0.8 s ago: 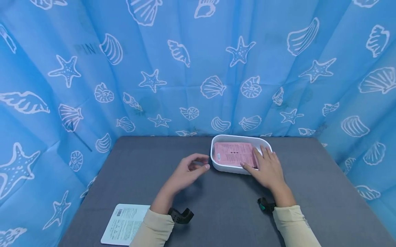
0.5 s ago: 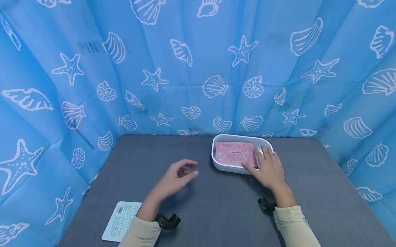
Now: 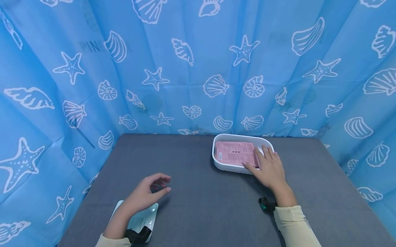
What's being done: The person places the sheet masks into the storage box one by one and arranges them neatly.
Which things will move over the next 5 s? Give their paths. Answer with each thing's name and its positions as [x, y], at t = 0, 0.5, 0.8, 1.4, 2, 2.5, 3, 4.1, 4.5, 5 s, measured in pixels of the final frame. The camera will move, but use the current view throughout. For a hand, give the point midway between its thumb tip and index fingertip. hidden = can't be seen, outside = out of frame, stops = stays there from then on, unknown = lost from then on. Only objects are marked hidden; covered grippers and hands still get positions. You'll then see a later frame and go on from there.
mint green sheet mask packet: [134, 221] [134, 221] [134, 221] [132, 221] [132, 220] [132, 218] [132, 218] [148, 208] [157, 198] [170, 186]
left hand: [175, 185] [158, 199] [153, 209] [149, 216] [150, 215] [150, 213] [149, 212] [159, 194] [166, 185] [174, 176]

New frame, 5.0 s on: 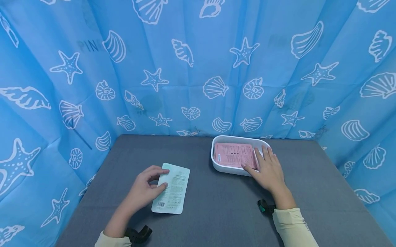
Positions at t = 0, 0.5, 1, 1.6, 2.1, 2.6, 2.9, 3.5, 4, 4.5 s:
mint green sheet mask packet: [171, 188] [186, 174] [196, 164] [204, 157] [205, 153] [219, 152] [220, 152] [228, 152] [230, 153] hidden
left hand: [173, 178] [184, 165] [191, 155] [198, 151] [200, 151] [214, 158] [212, 157] [219, 161] [221, 161] unknown

